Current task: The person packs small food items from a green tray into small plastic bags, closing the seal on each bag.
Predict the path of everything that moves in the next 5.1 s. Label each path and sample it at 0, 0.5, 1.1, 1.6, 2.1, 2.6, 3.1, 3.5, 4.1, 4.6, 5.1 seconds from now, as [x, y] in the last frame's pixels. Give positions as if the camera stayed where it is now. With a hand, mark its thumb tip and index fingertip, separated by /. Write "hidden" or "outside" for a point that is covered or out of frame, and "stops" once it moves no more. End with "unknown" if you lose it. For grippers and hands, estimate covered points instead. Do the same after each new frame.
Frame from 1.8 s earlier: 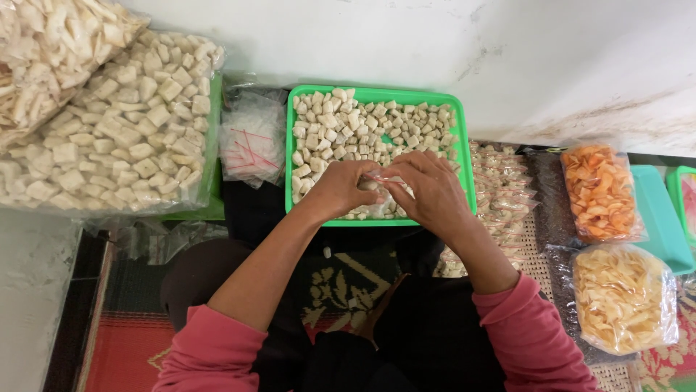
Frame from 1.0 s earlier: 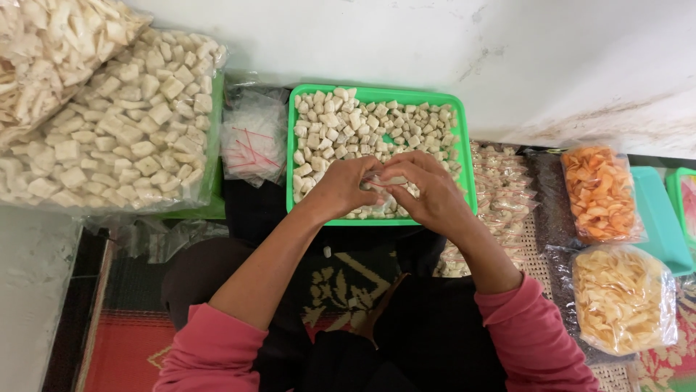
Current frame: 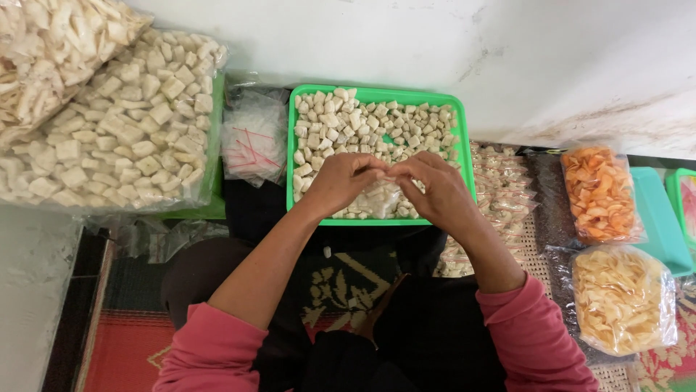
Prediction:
small clear zip bag of food pieces: [380, 195] [373, 196] [375, 195] [381, 197] [393, 203] [492, 186] [546, 246] [540, 236] [517, 234] [510, 225] hidden
left hand: [380, 176]/[384, 170] [379, 173]/[387, 172] [383, 174]/[390, 171] [388, 184]/[390, 175] [397, 195]/[398, 188] [404, 191]/[406, 170] [381, 183]/[384, 171] [351, 186]/[355, 174] [338, 201]/[341, 190] [335, 205]/[339, 193] [340, 198]/[346, 186]
right hand: [398, 183]/[390, 176] [388, 192]/[391, 181] [388, 190]/[384, 185] [400, 187]/[398, 171] [411, 198]/[409, 190] [516, 192]/[521, 187] [558, 245]/[560, 244] [559, 231]/[557, 233] [536, 227]/[530, 237] [522, 220]/[518, 225] [538, 193]/[535, 206]

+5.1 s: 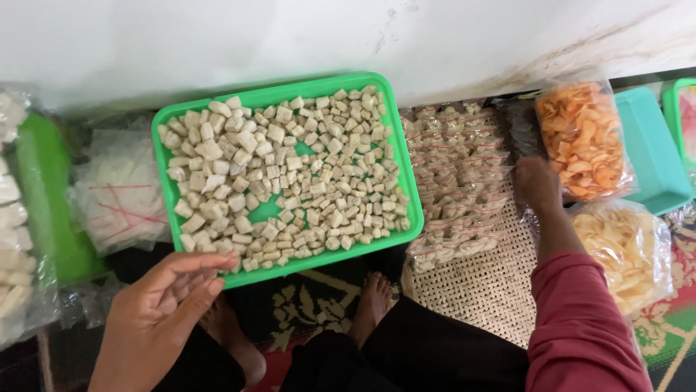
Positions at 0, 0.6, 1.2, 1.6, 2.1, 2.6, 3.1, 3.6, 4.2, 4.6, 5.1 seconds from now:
small clear zip bag with red seal: hidden hidden hidden hidden hidden hidden hidden [73, 155] [172, 254] [291, 325] [327, 309]
left hand: [216, 290]/[227, 265] [80, 248]/[70, 197] outside outside outside outside outside outside [178, 245]/[186, 228] [291, 325]/[300, 296] [326, 307]/[344, 278]
right hand: [524, 167]/[521, 182] [351, 118]/[325, 112] [123, 228]/[133, 217] [150, 210]/[165, 201] [147, 204]/[163, 192] [130, 197]/[117, 160] [116, 185]/[118, 165] [97, 149]/[78, 140] [138, 247]/[124, 219] [315, 317]/[311, 303] [362, 320]/[358, 306]

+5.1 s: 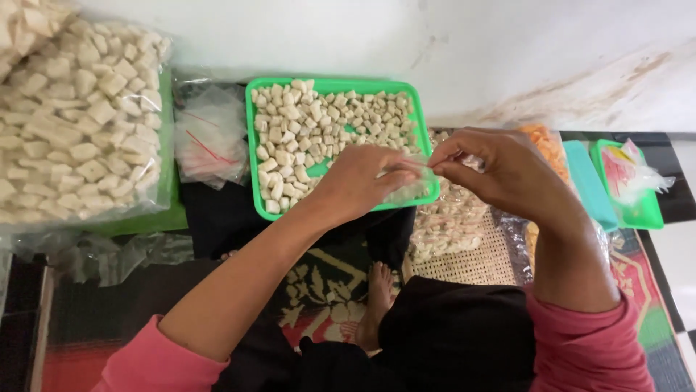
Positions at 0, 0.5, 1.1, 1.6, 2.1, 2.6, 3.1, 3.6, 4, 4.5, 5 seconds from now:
small clear zip bag with red seal: [409, 180] [352, 189] [351, 160] [336, 173] [339, 158] [341, 160] [328, 156] [310, 135] [306, 134] [307, 139] [321, 147]
left hand: [408, 179]/[414, 169] [367, 194]/[344, 185] [344, 176]/[336, 169] [347, 174]/[326, 170] [355, 172]/[336, 143] [339, 158]/[335, 148] [312, 155]/[308, 159] [297, 142]/[295, 140] [284, 146]/[288, 142] [281, 147]/[292, 144] [294, 159]/[307, 148]
right hand: [440, 172]/[436, 167] [364, 173]/[360, 165] [364, 129]/[356, 120] [356, 145]/[341, 147] [341, 146]/[340, 136] [349, 150]/[344, 149] [377, 148]/[356, 124] [370, 171]/[354, 146] [353, 133]/[340, 118] [327, 143]/[325, 133] [337, 129]/[327, 118]

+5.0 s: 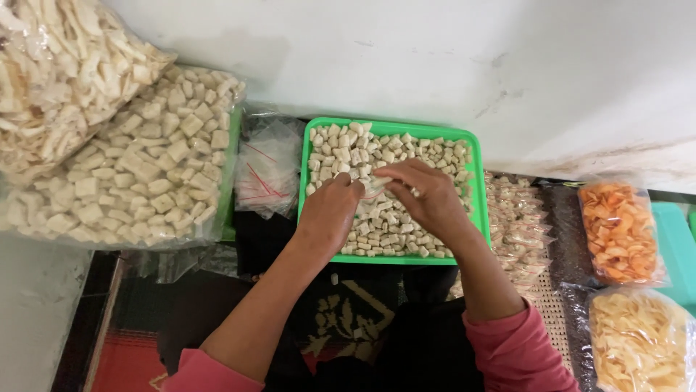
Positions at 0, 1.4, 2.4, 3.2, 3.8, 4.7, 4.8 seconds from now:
right hand: [388, 185]/[379, 174] [419, 173]/[387, 162] [389, 182]/[391, 167] [400, 192]/[379, 188] [416, 202]/[406, 192] [383, 192]/[374, 184] [380, 194]/[370, 190]

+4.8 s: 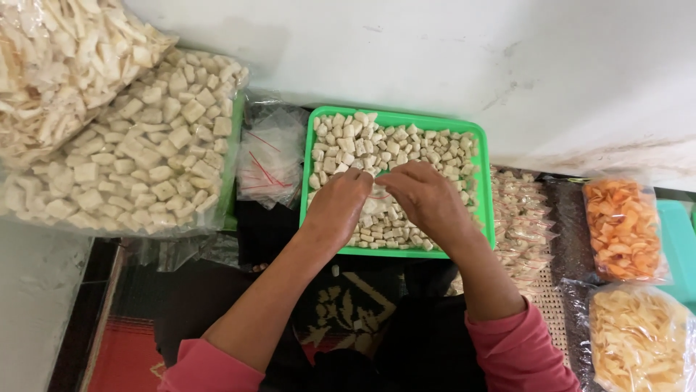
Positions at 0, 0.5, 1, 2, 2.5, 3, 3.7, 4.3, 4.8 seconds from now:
right hand: [389, 186]/[379, 182] [407, 186]/[392, 197] [431, 184]/[419, 176] [409, 175]/[404, 167] [387, 189]/[377, 183] [414, 174]/[388, 182] [398, 194]/[400, 185] [400, 173]/[401, 167] [387, 184]/[379, 184]

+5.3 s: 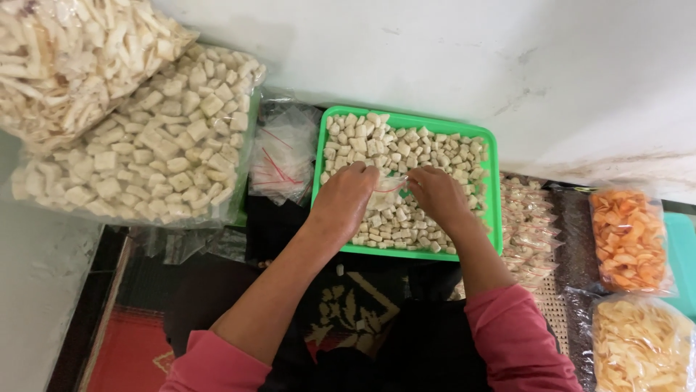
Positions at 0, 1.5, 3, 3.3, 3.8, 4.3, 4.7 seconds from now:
right hand: [412, 183]/[408, 179] [422, 164]/[406, 162] [411, 177]/[412, 169] [399, 182]/[392, 173] [404, 185]/[387, 187] [409, 195]/[404, 188] [391, 197]/[402, 196]

